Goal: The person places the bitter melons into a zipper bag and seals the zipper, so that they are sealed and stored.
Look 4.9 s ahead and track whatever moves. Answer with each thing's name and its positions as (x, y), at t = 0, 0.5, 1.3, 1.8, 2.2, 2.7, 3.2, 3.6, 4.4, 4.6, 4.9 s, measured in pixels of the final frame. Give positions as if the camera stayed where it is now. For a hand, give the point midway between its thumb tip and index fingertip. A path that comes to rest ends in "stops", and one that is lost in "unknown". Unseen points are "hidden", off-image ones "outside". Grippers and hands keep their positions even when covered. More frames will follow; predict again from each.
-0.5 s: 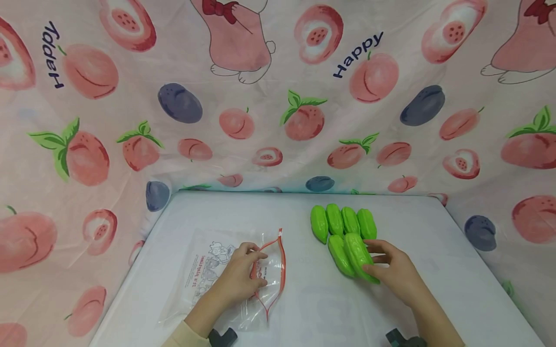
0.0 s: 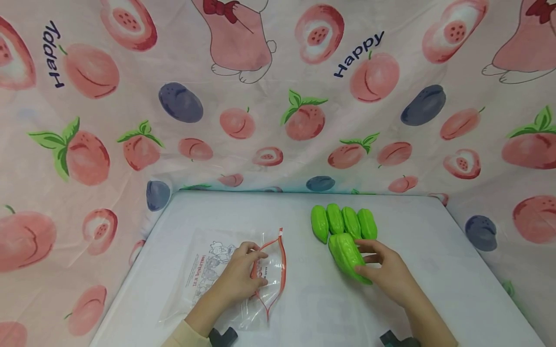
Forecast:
green bitter melon: (351, 258) (336, 261) (310, 265) (298, 269) (290, 272) (284, 272) (283, 269) (282, 268) (275, 268) stops
right hand: (353, 253) (339, 256) (314, 260) (300, 265) (291, 267) (286, 265) (285, 263) (284, 263) (278, 263) stops

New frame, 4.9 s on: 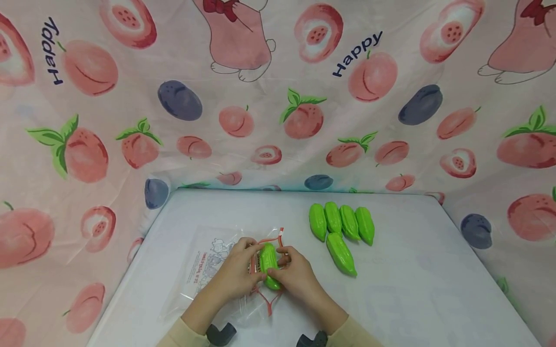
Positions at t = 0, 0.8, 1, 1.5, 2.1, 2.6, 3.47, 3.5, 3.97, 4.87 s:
right hand: (273, 261) (276, 265) (275, 266) (274, 266) (283, 263) (293, 259) (319, 252) (321, 252) (334, 250) (353, 242)

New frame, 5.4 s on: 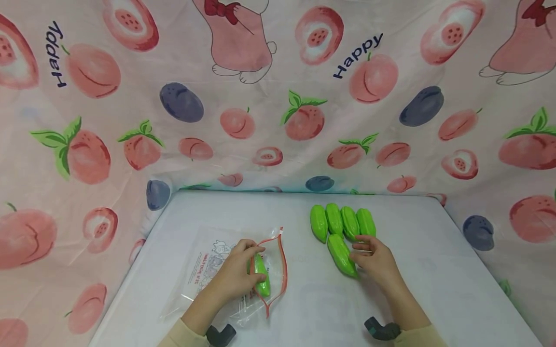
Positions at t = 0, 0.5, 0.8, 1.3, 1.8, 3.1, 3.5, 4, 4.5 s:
green bitter melon: (341, 255) (340, 254) (340, 254) (343, 257) (342, 261) (314, 271) (302, 274) (288, 277) (278, 277)
right hand: (352, 245) (348, 245) (347, 247) (349, 249) (347, 252) (321, 261) (311, 263) (297, 266) (286, 266)

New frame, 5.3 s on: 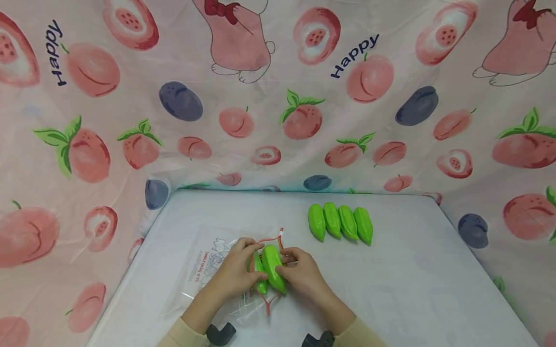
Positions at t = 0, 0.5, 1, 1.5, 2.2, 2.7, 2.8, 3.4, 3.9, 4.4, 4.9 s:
green bitter melon: (274, 269) (269, 268) (266, 269) (263, 271) (260, 273) stops
right hand: (279, 260) (276, 260) (277, 261) (277, 266) (276, 269) (273, 271) (274, 270) (275, 263) (280, 261) (287, 256) (307, 241)

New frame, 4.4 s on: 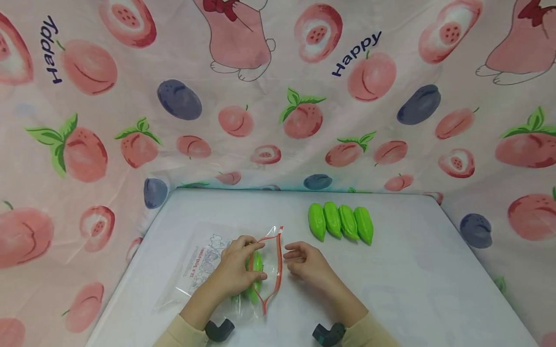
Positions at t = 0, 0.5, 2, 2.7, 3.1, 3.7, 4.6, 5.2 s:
right hand: (288, 256) (308, 241) (353, 225) (364, 221) (367, 219) (372, 218) (370, 219) (368, 220)

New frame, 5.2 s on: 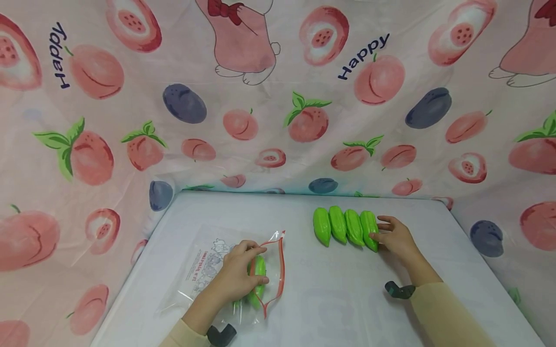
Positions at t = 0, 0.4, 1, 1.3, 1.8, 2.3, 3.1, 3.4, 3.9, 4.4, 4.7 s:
green bitter melon: (369, 230) (370, 231) (372, 233) (372, 234) (369, 235) (363, 239) (344, 248) (337, 251) (328, 257) (318, 263) (313, 267)
right hand: (375, 226) (375, 226) (376, 229) (377, 229) (374, 230) (367, 234) (349, 244) (342, 246) (332, 251) (323, 258) (318, 262)

